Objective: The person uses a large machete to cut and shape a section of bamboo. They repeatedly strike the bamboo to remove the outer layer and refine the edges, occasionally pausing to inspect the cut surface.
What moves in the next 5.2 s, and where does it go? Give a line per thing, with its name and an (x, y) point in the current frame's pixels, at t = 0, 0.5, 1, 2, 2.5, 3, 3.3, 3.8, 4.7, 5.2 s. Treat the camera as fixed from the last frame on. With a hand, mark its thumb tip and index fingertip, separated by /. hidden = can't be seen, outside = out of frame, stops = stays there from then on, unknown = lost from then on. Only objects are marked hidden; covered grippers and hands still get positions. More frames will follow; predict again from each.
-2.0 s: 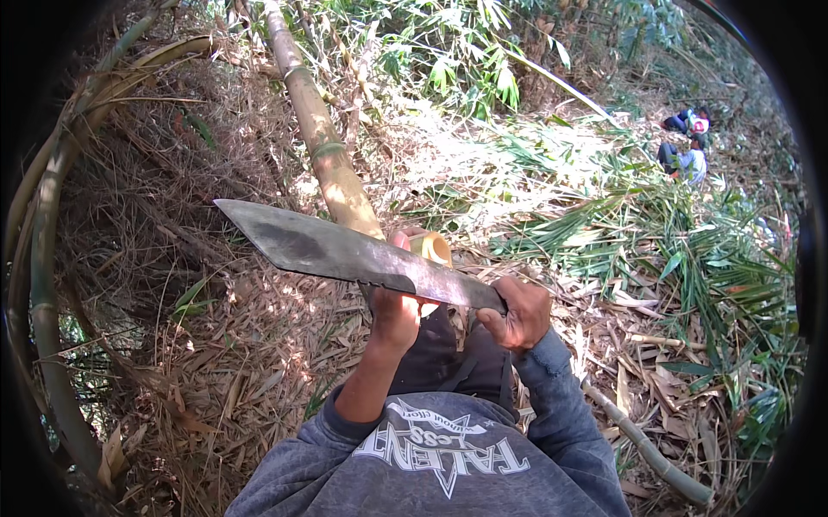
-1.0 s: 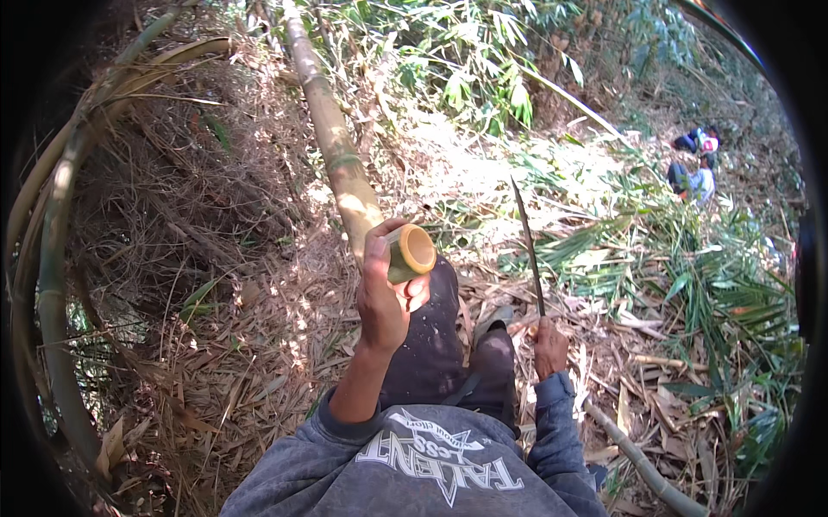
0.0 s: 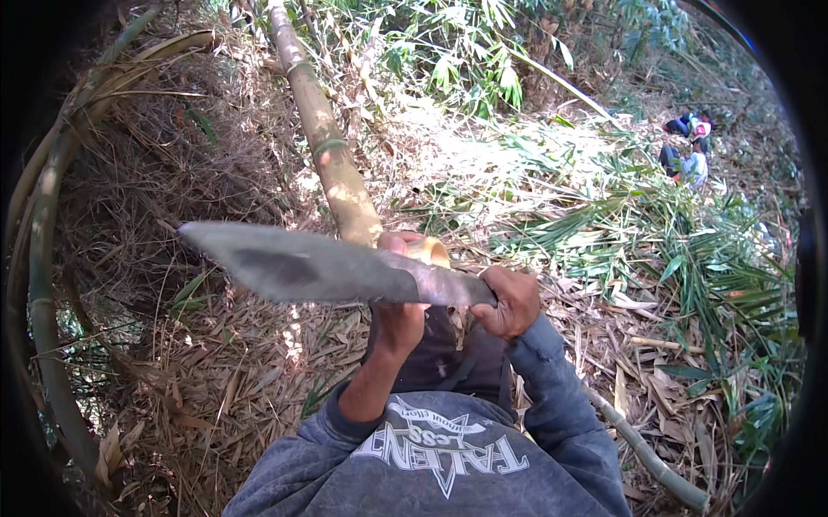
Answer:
large machete: (356, 274) (516, 219) (346, 268) (507, 209) (350, 268) (467, 229) (512, 216) (340, 274) (423, 206) (345, 266)
short bamboo ring: (428, 253) (395, 236) (419, 249) (402, 235) (416, 247) (385, 286) (392, 233) (406, 249) (400, 246) (416, 248)
left hand: (425, 265)/(418, 244) (359, 225)/(390, 213) (402, 248)/(404, 233) (379, 225)/(397, 215) (398, 252)/(389, 223) (366, 251)/(381, 239) (361, 221)/(386, 216) (388, 243)/(400, 234) (363, 227)/(414, 240) (396, 244)/(409, 234)
right hand: (459, 310)/(489, 287) (533, 286)/(522, 299) (450, 313)/(482, 292) (523, 281)/(515, 300) (453, 309)/(484, 290) (489, 270)/(494, 269) (527, 283)/(515, 305) (447, 313)/(479, 290) (483, 284)/(497, 288) (454, 306)/(485, 288)

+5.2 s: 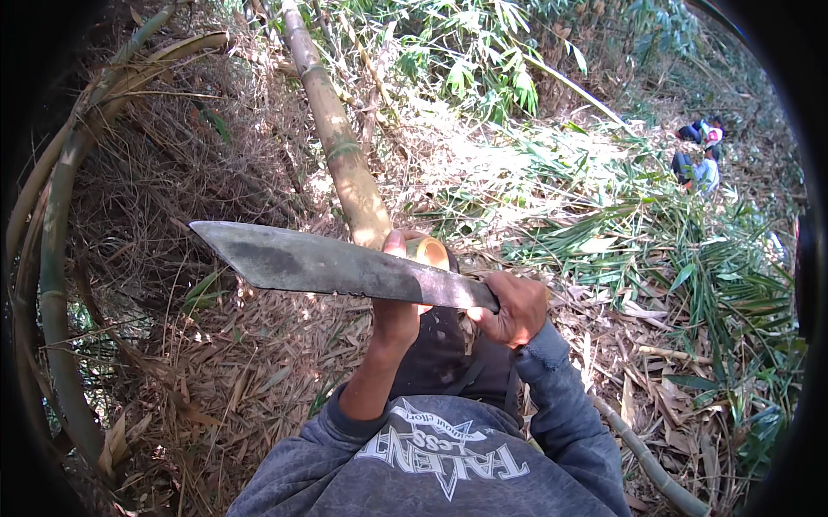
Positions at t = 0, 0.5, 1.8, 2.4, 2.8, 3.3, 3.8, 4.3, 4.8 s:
large machete: (356, 270) (508, 213) (485, 216) (356, 260) (511, 224) (357, 258) (352, 256) (509, 210) (396, 232)
short bamboo ring: (426, 253) (398, 244) (403, 243) (417, 248) (391, 249) (421, 243) (421, 248) (401, 243) (419, 250)
left hand: (406, 250)/(419, 240) (357, 230)/(395, 219) (367, 232)/(402, 225) (380, 244)/(406, 237) (346, 234)/(375, 219) (397, 244)/(408, 229) (420, 249)/(417, 247) (359, 232)/(394, 219) (387, 235)/(405, 226)
right hand: (462, 312)/(494, 293) (527, 290)/(522, 301) (510, 290)/(507, 305) (450, 310)/(483, 295) (507, 284)/(512, 292) (467, 310)/(493, 295) (455, 310)/(484, 292) (511, 275)/(505, 296) (474, 300)/(493, 300)

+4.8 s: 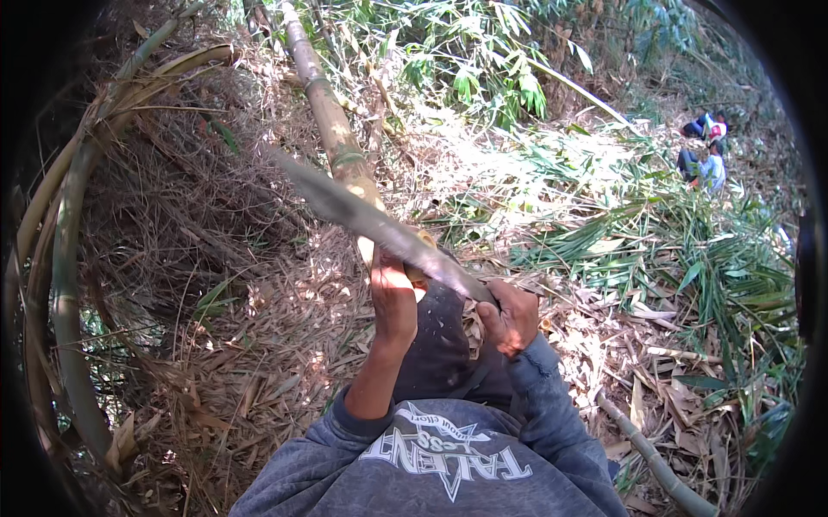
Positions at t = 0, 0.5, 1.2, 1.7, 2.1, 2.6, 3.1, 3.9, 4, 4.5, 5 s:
large machete: (395, 238) (356, 266) (515, 220) (505, 215) (513, 219) (487, 201) (359, 264) (363, 261) (372, 261) (523, 269) (344, 279)
short bamboo ring: (417, 255) (419, 252) (405, 245) (425, 240) (418, 239) (407, 241) (417, 247) (416, 248) (412, 248) (397, 255) (417, 258)
left hand: (385, 241)/(403, 232) (392, 244)/(415, 244) (379, 229)/(399, 218) (436, 252)/(413, 223) (435, 258)/(399, 219) (383, 243)/(409, 226) (396, 243)/(401, 233) (402, 245)/(404, 240) (410, 256)/(402, 242) (372, 235)/(392, 239) (386, 254)/(400, 243)
right hand: (472, 303)/(492, 303) (457, 312)/(484, 293) (532, 291)/(521, 316) (529, 274)/(491, 303) (531, 280)/(492, 308) (513, 286)/(499, 300) (455, 314)/(488, 294) (459, 310)/(491, 295) (463, 304)/(488, 293) (526, 295)/(530, 307) (452, 306)/(488, 289)

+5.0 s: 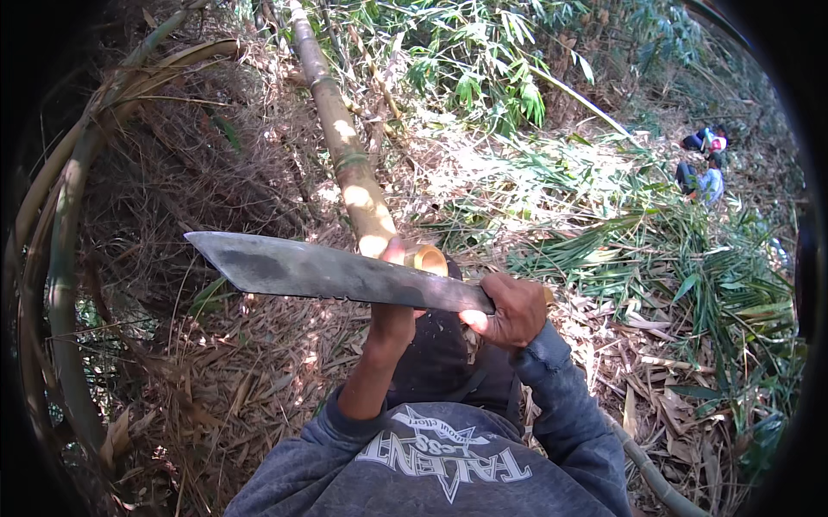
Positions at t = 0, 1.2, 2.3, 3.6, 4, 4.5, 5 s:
large machete: (352, 278) (510, 184) (516, 214) (381, 264) (375, 270) (449, 250) (495, 238)
short bamboo ring: (426, 261) (449, 265) (458, 269) (429, 269) (424, 267) (405, 297) (266, 207)
left hand: (396, 255)/(409, 245) (459, 292)/(439, 240) (453, 285)/(448, 250) (439, 299)/(436, 255) (439, 300)/(440, 256) (412, 312)/(418, 255) (231, 252)/(218, 180)
right hand: (458, 310)/(494, 295) (468, 277)/(464, 270) (475, 272)/(468, 275) (471, 322)/(495, 305) (471, 325)/(496, 302) (518, 283)/(523, 294) (529, 299)/(515, 324)

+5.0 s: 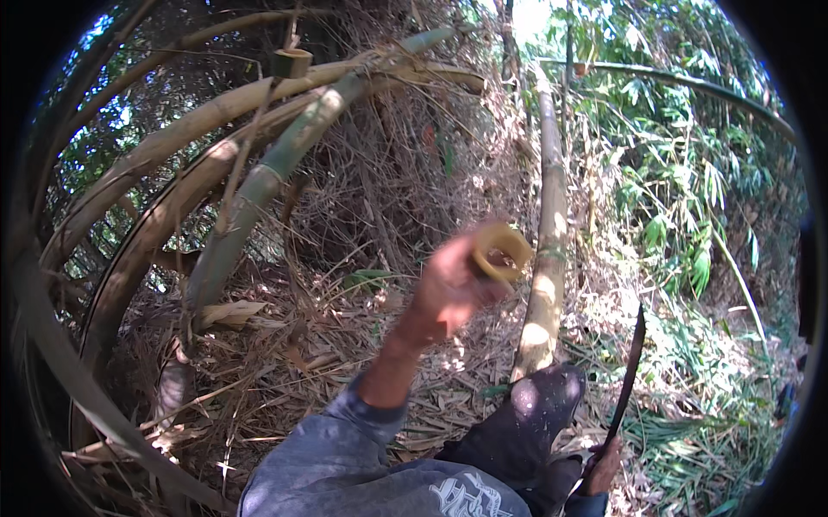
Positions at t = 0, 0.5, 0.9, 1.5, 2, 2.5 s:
large machete: (629, 377) (610, 382) (614, 371) (623, 379) (629, 401) (623, 401)
short bamboo ring: (499, 252) hidden hidden hidden outside (298, 43)
right hand: (622, 440)/(597, 455) (585, 443)/(580, 446) (580, 430)/(581, 430) (581, 421)/(582, 421) (582, 435)/(583, 433) (581, 445)/(583, 442)

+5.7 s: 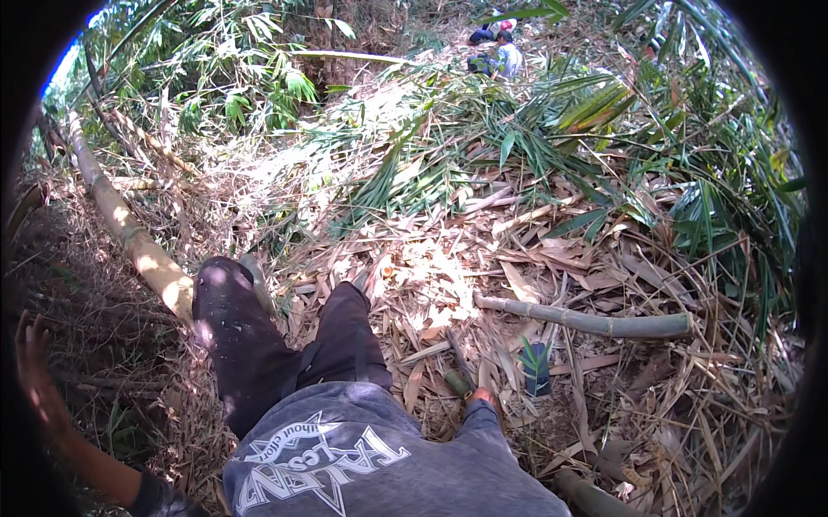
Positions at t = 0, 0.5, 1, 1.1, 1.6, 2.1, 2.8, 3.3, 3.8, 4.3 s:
large machete: (462, 362) (478, 354) (290, 188) (243, 196) (225, 230) (220, 243) (216, 242) (219, 230) (209, 222) (208, 242)
long green bamboo tube section: (458, 384) (460, 364) (258, 238) (214, 258) (196, 288) (193, 288) (191, 291) (179, 297) (176, 310) (166, 328)
left hand: (26, 341)/(24, 314) (126, 300)/(140, 301) (181, 271)/(180, 249) (177, 278)/(164, 253) (188, 295)/(171, 266) (192, 283)/(165, 263) (168, 273)/(171, 263) (154, 280)/(172, 262) (159, 297)/(178, 277) (139, 314)/(169, 289)
right hand: (470, 396)/(479, 394) (461, 386)/(474, 387) (284, 255)/(293, 241) (245, 271)/(251, 251) (235, 304)/(233, 281) (230, 303)/(232, 294) (229, 315)/(234, 294) (227, 301)/(233, 285) (241, 277)/(241, 277) (240, 290)/(239, 288)

